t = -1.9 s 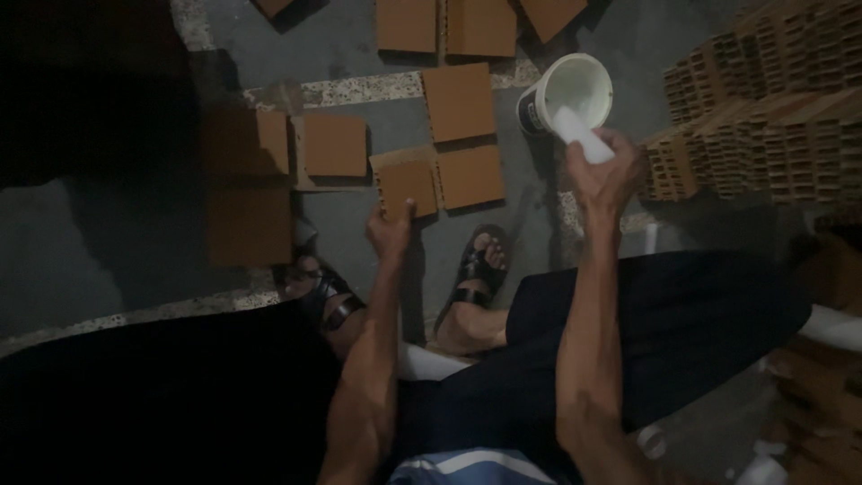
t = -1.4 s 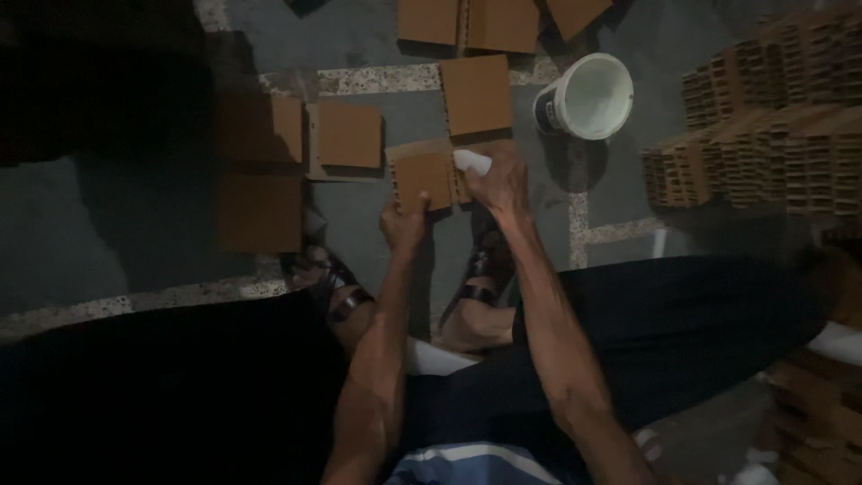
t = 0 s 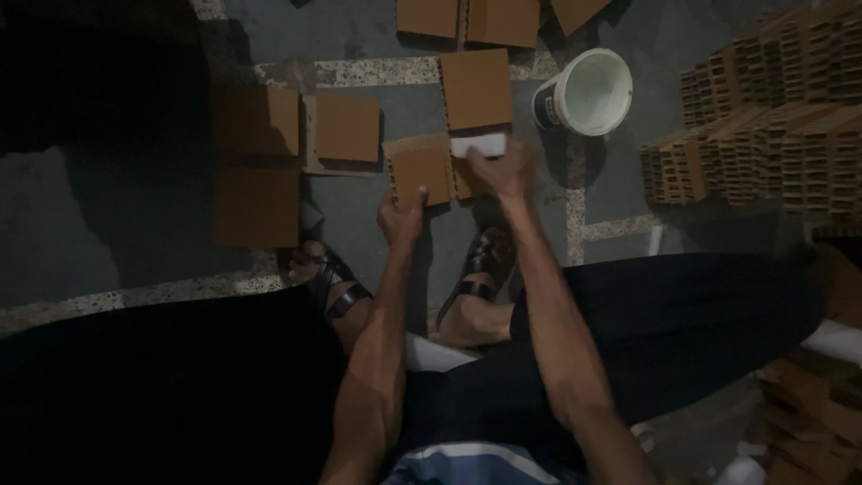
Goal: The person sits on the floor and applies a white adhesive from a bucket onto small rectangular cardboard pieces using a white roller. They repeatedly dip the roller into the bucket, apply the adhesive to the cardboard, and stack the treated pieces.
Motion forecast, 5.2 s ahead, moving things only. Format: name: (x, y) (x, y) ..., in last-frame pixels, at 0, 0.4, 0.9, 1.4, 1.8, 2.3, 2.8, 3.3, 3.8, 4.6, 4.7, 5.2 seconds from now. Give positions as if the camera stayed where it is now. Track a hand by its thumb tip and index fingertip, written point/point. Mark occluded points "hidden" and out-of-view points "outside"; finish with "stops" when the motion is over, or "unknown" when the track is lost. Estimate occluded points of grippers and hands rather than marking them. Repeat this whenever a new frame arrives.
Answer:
white foam glue roller: (478, 145) (473, 164) (503, 127) (466, 130) (462, 60) (462, 127) (545, 137) (610, 89) (629, 85) (494, 176) (494, 167) (486, 124)
L-shaped three-panel cardboard piece: (465, 137) (465, 137) (463, 157) (452, 161) (451, 159) (451, 160) (449, 174) (443, 131) stops
left hand: (422, 189)/(407, 189) (422, 187)/(406, 188) (415, 198)/(405, 200) (413, 199)/(404, 200) (411, 198)/(402, 200) (410, 197)/(399, 200) (401, 161)/(382, 139) (424, 184)/(400, 145) (409, 198)/(409, 183) (416, 201)/(416, 186) (414, 200)/(417, 186) (409, 201)/(416, 187)
right hand: (475, 153)/(480, 149) (465, 169)/(473, 157) (498, 133)/(511, 126) (458, 129)/(466, 126) (449, 66)/(456, 69) (451, 133)/(462, 124) (536, 133)/(542, 126) (602, 96)/(619, 87) (623, 92)/(643, 95) (487, 176)/(498, 170) (485, 164)/(493, 162) (477, 125)/(485, 133)

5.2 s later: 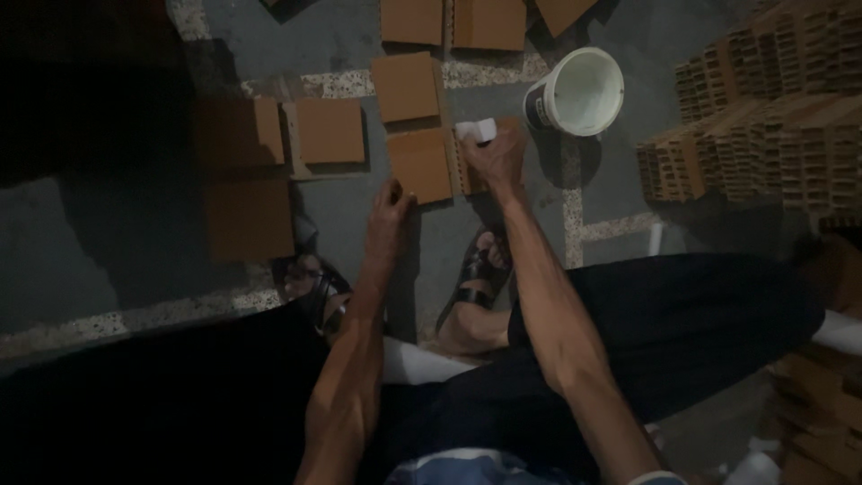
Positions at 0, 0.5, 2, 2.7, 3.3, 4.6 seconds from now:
white foam glue roller: (477, 131) (490, 180) (555, 165) (595, 77) (638, 48) (527, 97)
L-shaped three-panel cardboard piece: (431, 141) (431, 146) (489, 152) stops
L-shaped three-panel cardboard piece: (264, 154) (264, 154) (264, 154) (265, 155) (281, 99) (370, 106)
left hand: (404, 210)/(410, 196) (409, 208)/(411, 193) (365, 153)/(350, 125) (257, 155)/(252, 127) (230, 96)/(217, 71) (333, 132)/(290, 85)
right hand: (467, 133)/(476, 139) (478, 182)/(496, 166) (542, 159)/(566, 147) (589, 87)/(602, 75) (626, 53)/(638, 55) (531, 116)/(534, 93)

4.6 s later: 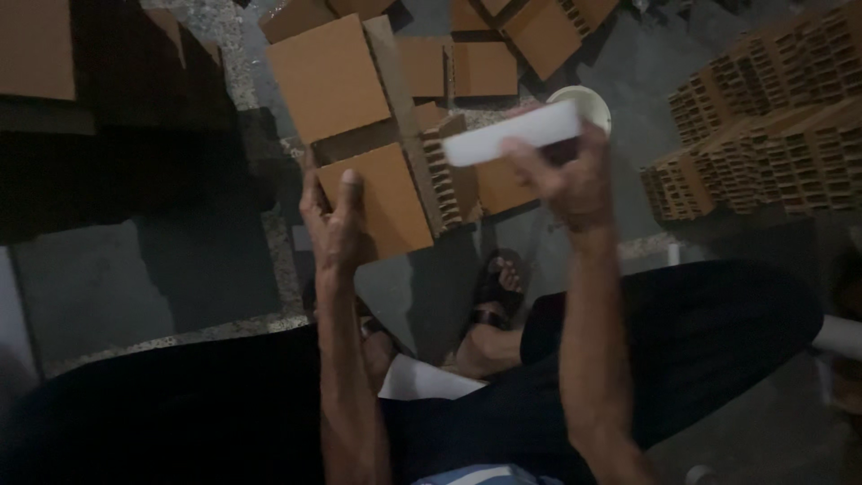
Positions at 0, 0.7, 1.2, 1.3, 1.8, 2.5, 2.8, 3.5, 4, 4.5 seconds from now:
white foam glue roller: (512, 133) (457, 130) (480, 178) (474, 137) (477, 166) (476, 175) (511, 198) (493, 213) (475, 160) (510, 223)
L-shaped three-panel cardboard piece: (377, 148) (369, 148) (377, 143) (383, 146) (394, 146) (388, 143) (371, 131) (371, 134) (389, 139) (384, 138)
left hand: (349, 172)/(315, 136) (346, 177)/(341, 149) (349, 177)/(345, 149) (353, 178)/(347, 148) (370, 177)/(370, 156) (354, 174)/(361, 151) (340, 176)/(344, 145) (345, 174)/(342, 145) (364, 173)/(368, 154) (358, 177)/(360, 159)
right hand: (516, 148)/(519, 130) (452, 147)/(465, 131) (479, 183)/(486, 174) (466, 161)/(469, 146) (474, 187)/(482, 164) (474, 191)/(481, 163) (497, 220)/(495, 194) (474, 227)/(488, 195) (462, 177)/(479, 165) (513, 225)/(523, 202)

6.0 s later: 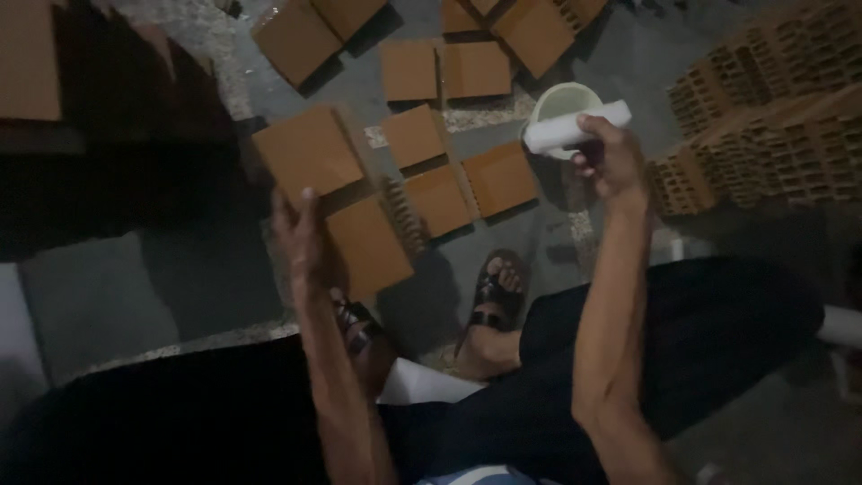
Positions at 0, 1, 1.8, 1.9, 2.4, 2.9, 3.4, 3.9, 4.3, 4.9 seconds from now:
white foam glue roller: (576, 127) (479, 131) (499, 150) (503, 192) (510, 182) (503, 198) (503, 144) (514, 146) (505, 228) (516, 126)
L-shaped three-panel cardboard piece: (347, 199) (418, 210) (423, 217) (423, 217) (430, 225) (425, 225) (425, 220) (426, 224) (415, 215) (434, 241)
left hand: (309, 189)/(291, 172) (379, 198)/(373, 170) (385, 203)/(380, 169) (384, 203)/(375, 166) (396, 207)/(391, 171) (389, 206)/(381, 168) (380, 201)/(384, 171) (379, 205)/(382, 172) (373, 204)/(376, 172) (391, 219)/(399, 181)
right hand: (580, 120)/(575, 123) (473, 140)/(496, 141) (498, 162)/(514, 152) (503, 194)/(518, 177) (507, 178)/(522, 169) (502, 211)/(515, 190) (500, 166)/(513, 149) (501, 169)/(514, 162) (509, 243)/(515, 222) (522, 130)/(529, 140)

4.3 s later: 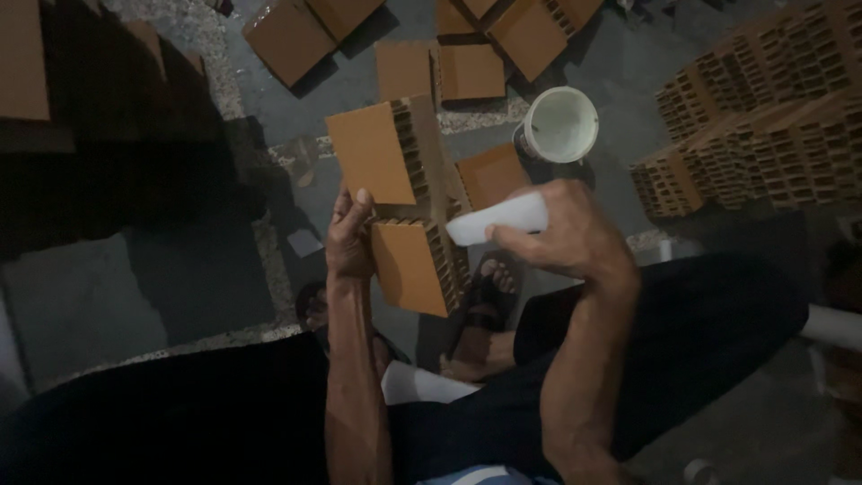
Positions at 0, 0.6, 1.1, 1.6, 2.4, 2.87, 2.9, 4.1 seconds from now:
white foam glue roller: (497, 220) (507, 116) (506, 206) (509, 215) (563, 121) (582, 135) (580, 138) (442, 195)
L-shaped three-panel cardboard piece: (407, 209) (426, 234) (417, 228) (417, 225) (348, 175) (348, 133) (348, 134) (377, 157)
left hand: (364, 197)/(367, 166) (383, 212)/(391, 174) (378, 208)/(387, 172) (375, 204)/(387, 175) (284, 200)/(298, 173) (331, 199)/(335, 172) (329, 196)/(341, 181) (356, 203)/(362, 178)
right hand: (501, 234)/(506, 214) (513, 120)/(519, 131) (507, 220)/(501, 175) (512, 226)/(505, 190) (557, 126)/(575, 114) (587, 127)/(591, 138) (588, 125)/(590, 136) (438, 194)/(449, 170)

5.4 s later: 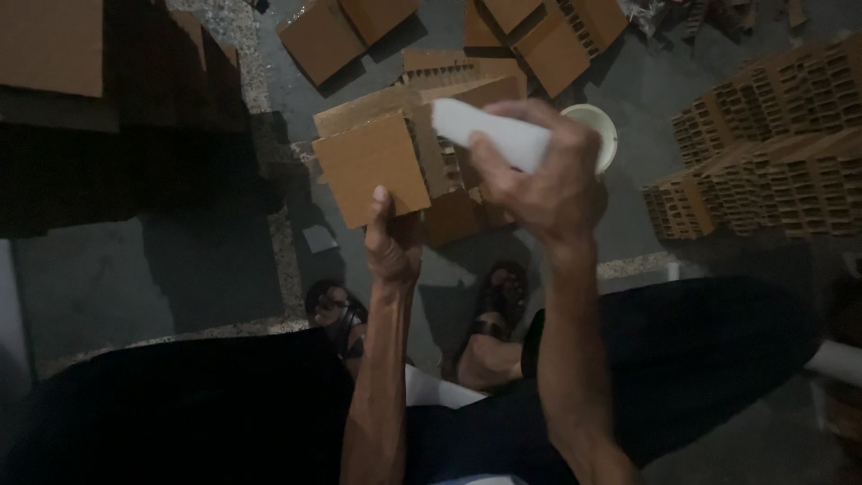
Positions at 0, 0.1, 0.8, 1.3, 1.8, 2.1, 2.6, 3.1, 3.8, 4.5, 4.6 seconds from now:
white foam glue roller: (492, 133) (459, 151) (615, 131) (594, 133) (594, 145) (494, 155) (360, 216) (330, 186) (363, 190) (328, 123) (323, 116)
L-shaped three-panel cardboard piece: (407, 152) (405, 151) (330, 176) (346, 183) (349, 186) (350, 184) (348, 179) (332, 176) (357, 205) stops
left hand: (380, 196)/(392, 168) (379, 194)/(391, 167) (316, 228)/(310, 236) (337, 235)/(301, 253) (346, 235)/(338, 252) (344, 236)/(342, 244) (341, 231)/(330, 241) (338, 228)/(311, 245) (351, 252)/(333, 265) (347, 251)/(330, 262) (347, 250)/(324, 262)
right hand: (473, 153)/(484, 128) (454, 166)/(462, 139) (604, 133)/(621, 125) (585, 137)/(605, 125) (592, 139)/(602, 141) (490, 160)/(498, 156) (352, 223)/(356, 208) (322, 190)/(326, 183) (352, 197)/(362, 195) (324, 133)/(338, 130) (323, 120)/(335, 116)

